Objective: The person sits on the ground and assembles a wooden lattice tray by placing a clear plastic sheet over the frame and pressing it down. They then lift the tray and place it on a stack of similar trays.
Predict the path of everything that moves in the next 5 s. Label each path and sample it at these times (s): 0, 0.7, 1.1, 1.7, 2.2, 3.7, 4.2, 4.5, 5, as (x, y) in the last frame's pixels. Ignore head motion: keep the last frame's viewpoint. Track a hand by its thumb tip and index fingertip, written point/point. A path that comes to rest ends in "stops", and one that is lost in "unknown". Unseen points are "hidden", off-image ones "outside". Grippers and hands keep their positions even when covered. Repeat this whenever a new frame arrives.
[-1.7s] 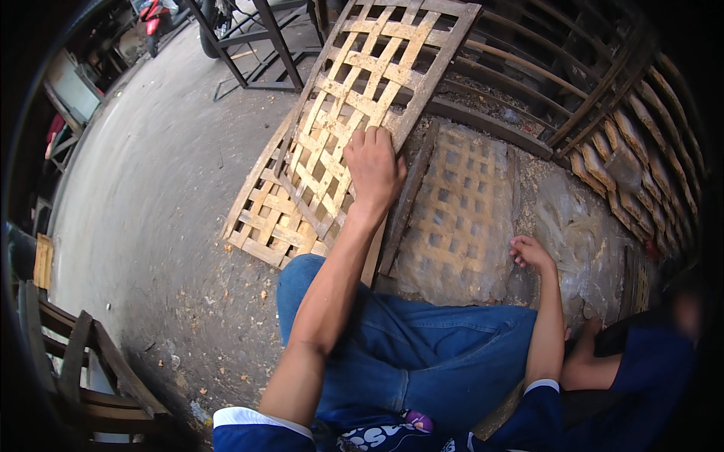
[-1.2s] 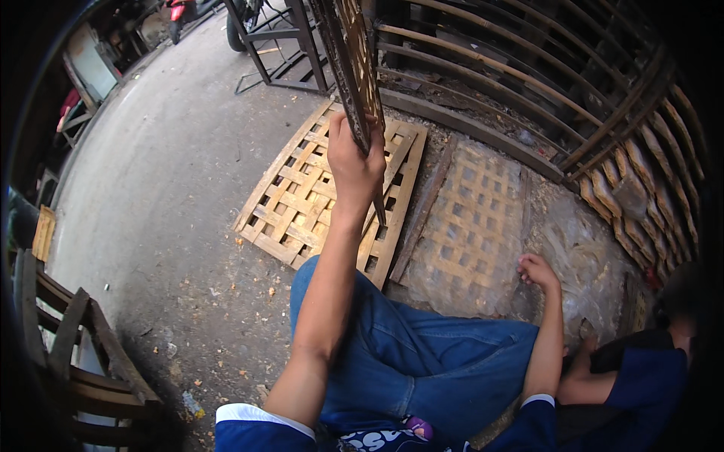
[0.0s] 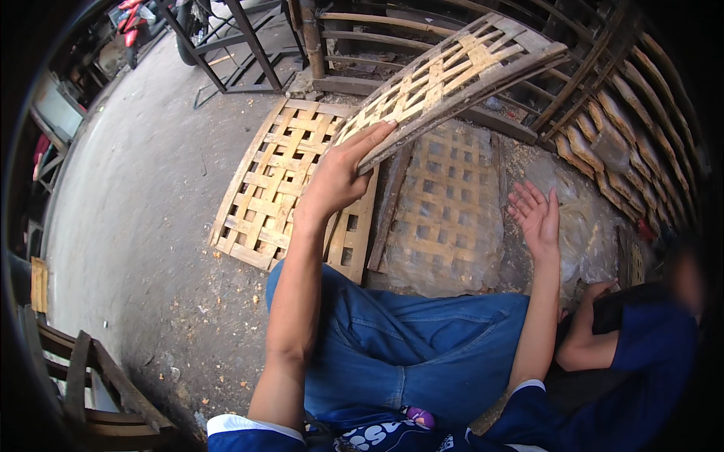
woven bamboo lattice tray: (436, 81) (445, 175) (439, 179) (424, 185) (420, 183) (420, 183) (421, 185) (442, 181) (415, 179)
left hand: (364, 166)/(394, 124) (423, 212)/(420, 189) (443, 198)/(443, 174) (444, 186)/(454, 179) (429, 171)/(428, 167) (409, 146)/(395, 124) (348, 163)/(335, 151) (438, 141)/(425, 115) (333, 173)/(325, 157)
right hand: (551, 187)/(524, 183) (544, 191)/(517, 172) (545, 195)/(518, 176) (525, 201)/(499, 181) (525, 198)/(499, 181) (523, 197)/(498, 182) (522, 199)/(497, 186) (518, 199)/(492, 187) (516, 197)/(489, 183)

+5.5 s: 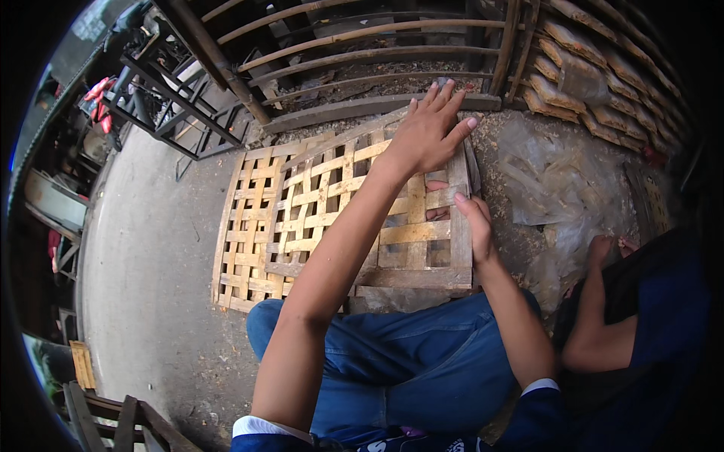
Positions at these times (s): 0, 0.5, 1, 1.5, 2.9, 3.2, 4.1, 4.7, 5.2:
woven bamboo lattice tray: (373, 203) (358, 201) (361, 208) (358, 197) (339, 209) (360, 203) (361, 205) (299, 158) (307, 174)
left hand: (472, 123)/(460, 90) (275, 180)/(273, 178) (395, 192)/(390, 161) (319, 188)/(311, 173) (279, 215)/(267, 210) (408, 223)/(406, 188) (348, 198)/(336, 184) (286, 180)/(256, 167) (306, 187)/(281, 178)
right hand: (459, 194)/(431, 187) (445, 198)/(418, 189) (464, 195)/(439, 190) (459, 188)/(435, 180) (438, 187)/(428, 193) (450, 193)/(437, 194) (460, 192)/(442, 193) (469, 188)/(461, 186) (474, 190)/(446, 194)

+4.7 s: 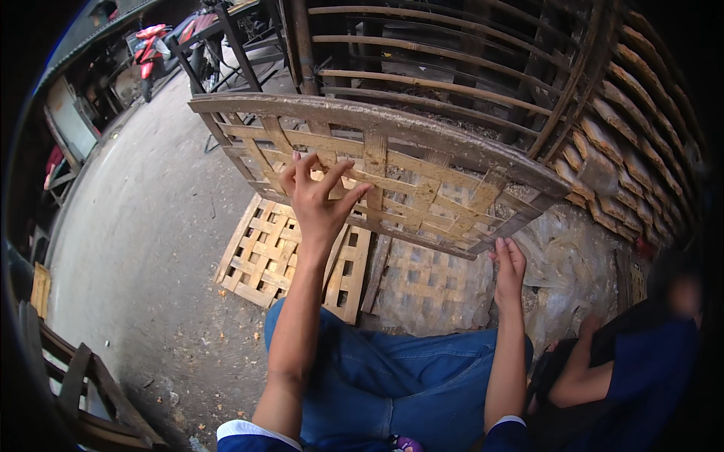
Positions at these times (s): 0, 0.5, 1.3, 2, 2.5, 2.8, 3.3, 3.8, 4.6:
woven bamboo lattice tray: (379, 175) (376, 191) (382, 218) (392, 237) (405, 244) (411, 241) (409, 241) (411, 246) (408, 250)
left hand: (368, 190)/(346, 168) (377, 202)/(359, 186) (352, 235)/(349, 216) (316, 182)/(310, 174) (418, 233)/(409, 208) (366, 210)/(351, 195) (366, 223)/(354, 206) (452, 276)/(456, 240) (450, 254)/(444, 222)
right hand: (501, 241)/(493, 238) (502, 244)/(478, 242) (487, 246)/(485, 230) (482, 250)/(497, 229) (491, 252)/(507, 231) (501, 247)/(513, 228) stops

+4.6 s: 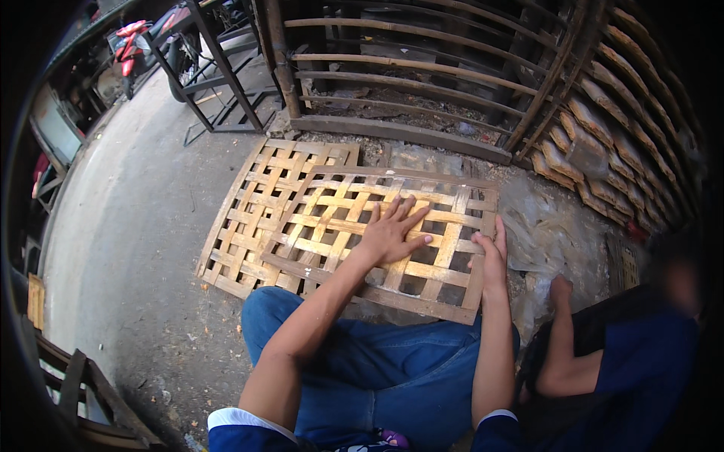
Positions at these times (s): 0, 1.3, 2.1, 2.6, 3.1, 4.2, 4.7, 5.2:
woven bamboo lattice tray: (385, 235) (382, 237) (390, 236) (374, 235) (370, 234) (361, 236) (372, 232) (375, 228)
right hand: (479, 232)/(497, 214) (477, 233)/(495, 216) (477, 230)/(494, 212) (544, 226)/(533, 220) (504, 314)/(491, 323) (475, 249)/(482, 243) (459, 251)/(467, 254) (474, 228)/(474, 237)

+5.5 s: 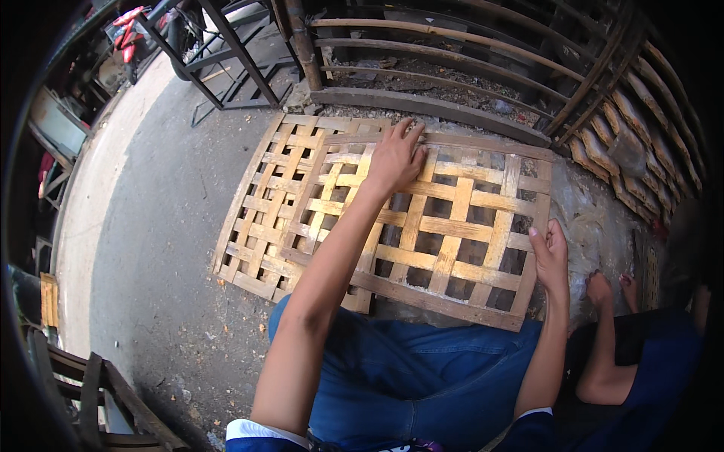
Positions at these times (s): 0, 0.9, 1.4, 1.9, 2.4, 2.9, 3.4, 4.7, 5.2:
left hand: (420, 149)/(416, 124) (420, 152)/(420, 145) (420, 151)/(416, 146) (387, 118)/(383, 110) (409, 148)/(405, 130) (395, 143)/(384, 128) (379, 137)/(376, 126) (449, 209)/(440, 174) (356, 182)/(338, 170)

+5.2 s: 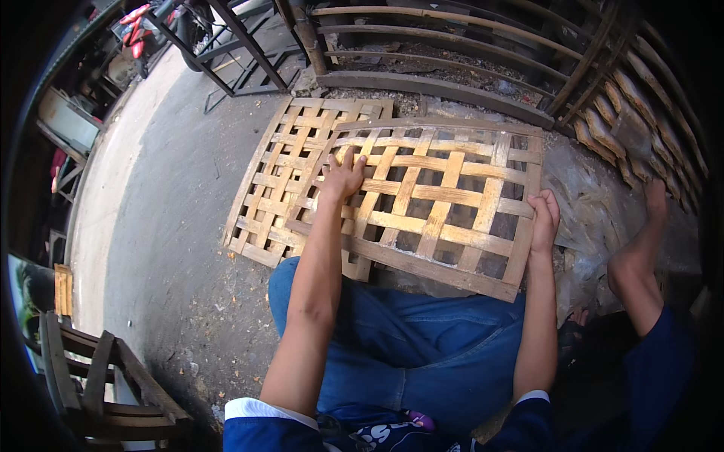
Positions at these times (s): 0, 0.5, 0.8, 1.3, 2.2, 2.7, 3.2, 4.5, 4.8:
woven bamboo lattice tray: (419, 198) (424, 197) (422, 192) (435, 191) (443, 193) (441, 183) (436, 211) (434, 205) (429, 207)
left hand: (364, 157)/(347, 147) (492, 217)/(493, 173) (387, 155)/(367, 142) (514, 300)/(528, 252) (461, 191)/(461, 172) (461, 183)/(456, 161) (488, 215)/(487, 185) (379, 164)/(369, 144) (442, 203)/(438, 167)
right hand: (531, 194)/(533, 202) (535, 199)/(536, 205) (534, 198)/(534, 204) (531, 199)/(534, 208) (532, 197)/(537, 209) (551, 198)/(530, 191) (573, 199)/(520, 172) (541, 202)/(512, 174) (542, 203)/(514, 178)

